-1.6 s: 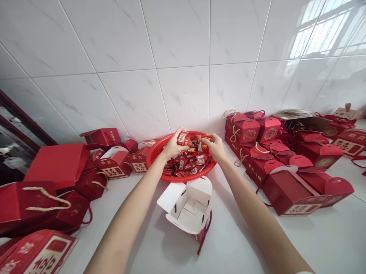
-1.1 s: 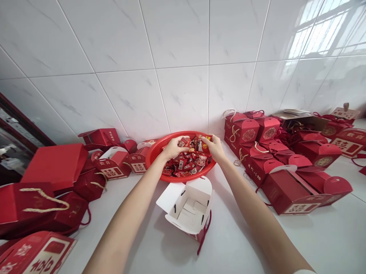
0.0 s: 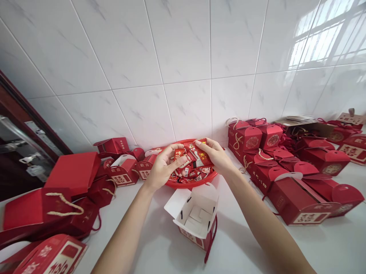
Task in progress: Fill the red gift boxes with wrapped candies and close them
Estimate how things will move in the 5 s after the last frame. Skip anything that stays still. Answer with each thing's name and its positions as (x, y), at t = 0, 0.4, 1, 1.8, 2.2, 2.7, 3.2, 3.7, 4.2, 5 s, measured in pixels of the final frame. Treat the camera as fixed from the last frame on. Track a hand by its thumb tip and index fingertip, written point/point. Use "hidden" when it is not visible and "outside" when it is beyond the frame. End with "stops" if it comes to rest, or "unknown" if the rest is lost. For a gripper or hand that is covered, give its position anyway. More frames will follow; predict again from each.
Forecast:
red gift box with red cord handles: (196, 218) (196, 218) (196, 218) (196, 218) (196, 218) (196, 218) (196, 218) (196, 218) (196, 218) (195, 229)
bunch of red and white wrapped candies: (182, 158) (179, 161) (178, 163) (177, 163) (178, 164) (179, 166) (181, 168) (195, 214) (197, 223) hidden
bunch of red, yellow and black wrapped candies: (201, 152) (198, 152) (197, 160) (196, 161) (197, 162) (197, 163) (203, 160) (208, 156) (199, 167) (195, 218)
left hand: (189, 157)/(185, 149) (178, 156)/(176, 149) (175, 160)/(168, 148) (180, 158)/(178, 160) (180, 160)/(175, 169) (179, 157)/(175, 170) (180, 159)/(179, 168) (192, 196)/(202, 193) (187, 217)/(187, 226) (175, 234)/(178, 212)
right hand: (195, 140)/(195, 146) (188, 159)/(192, 148) (189, 174)/(187, 157) (187, 174)/(187, 160) (189, 174)/(187, 160) (189, 175)/(189, 161) (195, 173)/(193, 160) (199, 166)/(202, 155) (193, 177)/(194, 165) (196, 215)/(193, 225)

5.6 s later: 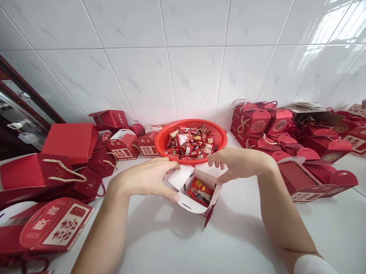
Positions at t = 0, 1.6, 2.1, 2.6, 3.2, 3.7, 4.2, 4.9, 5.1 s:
red gift box with red cord handles: (197, 193) (206, 202) (207, 203) (203, 195) (203, 198) (205, 200) (215, 185) (219, 185) (219, 186)
left hand: (178, 198)/(179, 175) (203, 203)/(184, 198) (204, 204)/(199, 191) (200, 198)/(191, 184) (201, 197)/(194, 189) (195, 177)/(200, 157) (198, 162)/(206, 144) (216, 170)/(210, 141) (215, 171)/(210, 161)
right hand: (219, 183)/(212, 170) (215, 186)/(214, 180) (217, 181)/(216, 187) (226, 198)/(220, 194) (219, 176)/(213, 170) (219, 172)/(213, 166) (215, 167)/(215, 163) (215, 157)/(222, 164) (214, 157)/(220, 162)

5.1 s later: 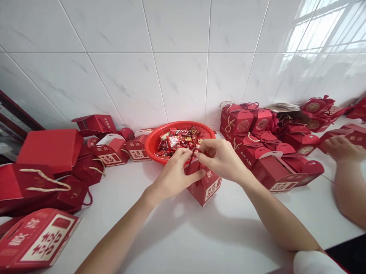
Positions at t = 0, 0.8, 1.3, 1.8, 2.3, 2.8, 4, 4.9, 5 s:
red gift box with red cord handles: (205, 183) (227, 144) (254, 127) (251, 129) (249, 130) (250, 129) stops
red gift box with rounded flaps: (137, 148) (137, 148) (137, 148) (137, 148) (137, 148) (137, 148) (137, 151) (191, 190) (190, 192)
left hand: (202, 170)/(198, 160) (196, 158)/(196, 152) (196, 162)/(197, 158) (195, 163)/(196, 158) (195, 163)/(197, 158) (195, 164)/(197, 158) (130, 147)/(135, 145) (175, 175)/(185, 181) (174, 176)/(185, 184)
right hand: (201, 157)/(206, 161) (245, 103)/(246, 109) (259, 100)/(260, 104) (253, 102)/(253, 106) (250, 104)/(250, 107) (241, 112)/(249, 110) (183, 147)/(185, 146) (196, 182)/(192, 172) (195, 183)/(192, 172)

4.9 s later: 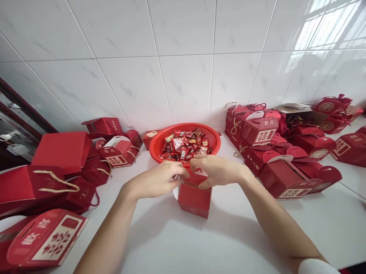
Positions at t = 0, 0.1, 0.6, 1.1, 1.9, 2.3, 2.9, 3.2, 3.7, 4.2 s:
red gift box with rounded flaps: (196, 194) (195, 196) (196, 199) (193, 201) (194, 197) stops
left hand: (180, 178)/(189, 185) (178, 178)/(189, 187) (185, 184)/(189, 192) (189, 196)/(190, 182) (175, 207)/(191, 184) (181, 174)/(188, 164) (187, 141)/(185, 141) (189, 135)/(190, 136) (185, 131)/(187, 134) (188, 133)/(188, 136)
right hand: (201, 186)/(197, 175) (200, 187)/(197, 175) (213, 168)/(206, 174) (205, 197)/(212, 183) (207, 205)/(212, 184) (203, 156)/(206, 153) (195, 135)/(196, 135) (192, 132)/(192, 132) (191, 133)/(195, 136) (190, 136)/(195, 135)

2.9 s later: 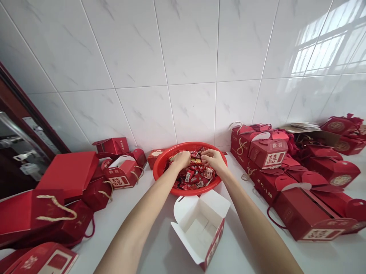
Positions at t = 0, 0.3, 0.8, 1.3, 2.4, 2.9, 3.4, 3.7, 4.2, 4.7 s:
left hand: (192, 162)/(191, 161) (194, 157)/(195, 157) (191, 153)/(193, 156) (194, 156)/(194, 159) stops

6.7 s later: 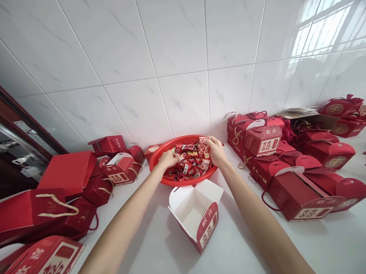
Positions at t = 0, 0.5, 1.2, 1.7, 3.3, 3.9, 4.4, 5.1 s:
red and white patterned candy packet: (202, 142) (203, 140) (202, 140) (201, 141) (196, 145) stops
left hand: (180, 159)/(178, 161) (183, 162)/(184, 156) (180, 168)/(185, 161) (185, 153)/(186, 150) (189, 146)/(188, 147) (192, 146)/(190, 148) (176, 171)/(173, 168) (178, 158)/(180, 157)
right hand: (202, 140)/(207, 144) (201, 138)/(206, 142) (201, 139)/(206, 142) (201, 139)/(205, 143) (194, 145)/(200, 146) (192, 147)/(197, 148) (195, 142)/(200, 144) (196, 141)/(201, 143)

